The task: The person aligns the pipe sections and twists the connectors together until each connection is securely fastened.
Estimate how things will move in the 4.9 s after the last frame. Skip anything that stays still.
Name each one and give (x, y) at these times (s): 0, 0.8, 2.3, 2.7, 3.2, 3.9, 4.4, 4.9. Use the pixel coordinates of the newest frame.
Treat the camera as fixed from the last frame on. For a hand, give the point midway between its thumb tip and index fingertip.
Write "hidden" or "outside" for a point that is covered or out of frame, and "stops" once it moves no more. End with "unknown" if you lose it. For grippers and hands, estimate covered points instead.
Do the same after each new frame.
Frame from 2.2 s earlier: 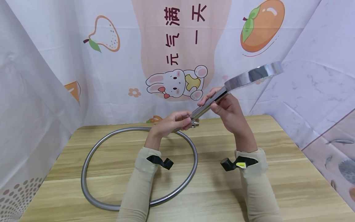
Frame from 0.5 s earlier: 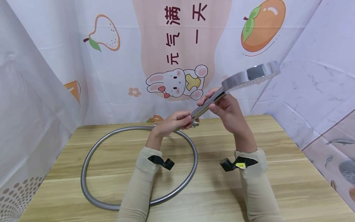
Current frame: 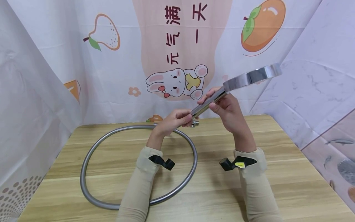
left hand: (193, 119) (193, 118) (191, 119) (191, 117) (193, 112) (192, 113) (190, 113) (188, 108)

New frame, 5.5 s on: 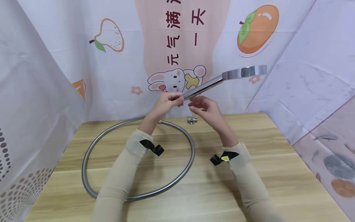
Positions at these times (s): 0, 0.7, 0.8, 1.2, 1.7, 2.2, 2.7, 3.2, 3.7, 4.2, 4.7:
chrome handheld shower head: (224, 78) (225, 93) (224, 95) (219, 99) (217, 109) (216, 109) (215, 116) (213, 122) (213, 124) stops
flexible metal shower hose: (90, 191) (88, 193) (87, 194) (86, 198) (86, 202) (86, 201) (91, 207) (92, 213) stops
left hand: (183, 97) (188, 100) (187, 102) (186, 105) (186, 112) (186, 111) (186, 116) (185, 120) (185, 122) (182, 121) (182, 122)
right hand: (189, 104) (184, 127) (184, 129) (184, 133) (186, 139) (186, 139) (192, 143) (194, 143) (195, 143) (197, 142) (199, 142)

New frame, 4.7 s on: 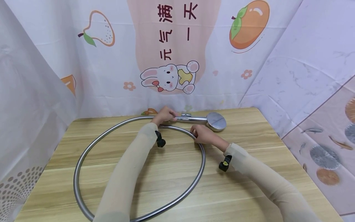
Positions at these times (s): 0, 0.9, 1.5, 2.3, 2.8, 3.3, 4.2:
small chrome angle valve: (186, 115) (186, 115) (186, 115) (186, 115) (185, 116) (183, 115) (176, 108)
left hand: (175, 119) (175, 120) (178, 114) (182, 116) (179, 117) (178, 116) (172, 106)
right hand: (192, 138) (183, 133) (186, 134) (187, 135) (184, 133) (183, 133) (185, 130)

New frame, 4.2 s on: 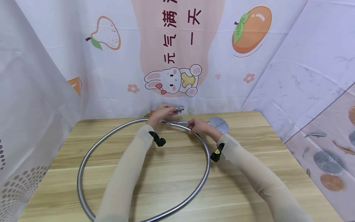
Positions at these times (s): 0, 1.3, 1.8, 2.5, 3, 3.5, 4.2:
flexible metal shower hose: (92, 216) (145, 208) (144, 208) (153, 201) (154, 197) stops
small chrome angle valve: (179, 110) (171, 101) (169, 98) (167, 100) (169, 100) (169, 100) (172, 101)
left hand: (175, 109) (165, 99) (164, 97) (162, 99) (163, 98) (163, 99) (167, 100)
right hand: (187, 132) (202, 93) (202, 90) (196, 92) (191, 96) (190, 98) (187, 100)

